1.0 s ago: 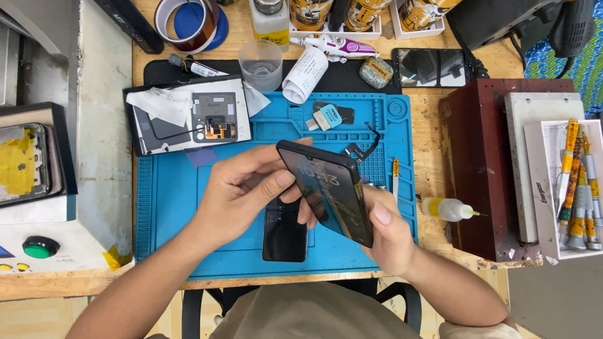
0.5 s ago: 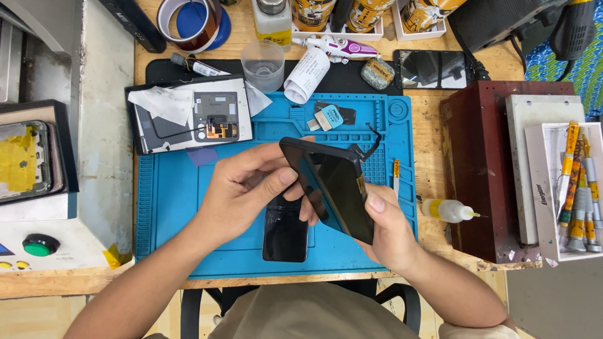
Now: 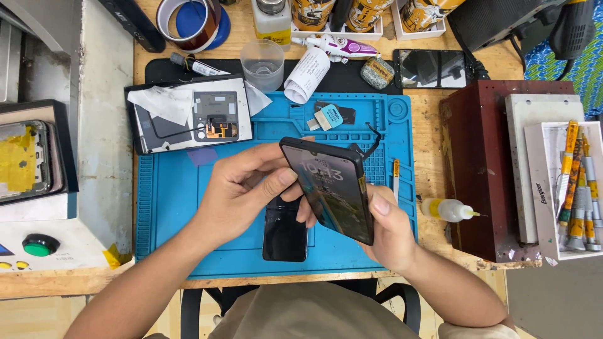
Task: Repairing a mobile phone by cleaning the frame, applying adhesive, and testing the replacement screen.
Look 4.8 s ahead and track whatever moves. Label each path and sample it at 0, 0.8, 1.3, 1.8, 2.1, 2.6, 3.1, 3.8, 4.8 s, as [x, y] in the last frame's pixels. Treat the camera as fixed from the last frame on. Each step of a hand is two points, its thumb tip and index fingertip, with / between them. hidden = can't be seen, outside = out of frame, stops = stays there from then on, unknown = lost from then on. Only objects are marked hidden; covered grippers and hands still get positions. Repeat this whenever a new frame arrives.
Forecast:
black smartphone with yellow tape on its edge: [329, 189] [325, 189] [327, 188] [326, 189] [326, 190] [329, 190] [321, 184] stops
left hand: [288, 177]/[304, 152] [290, 177]/[308, 145] [290, 179]/[310, 142] [290, 178]/[309, 143] [288, 177]/[302, 150] [290, 179]/[306, 144] [300, 176]/[312, 137] stops
right hand: [367, 195]/[304, 199] [362, 207]/[310, 214] [359, 206]/[312, 210] [358, 207]/[314, 215] [360, 209]/[313, 211] [364, 210]/[315, 219] [351, 203]/[302, 187] [345, 208]/[307, 160] [343, 208]/[309, 162]

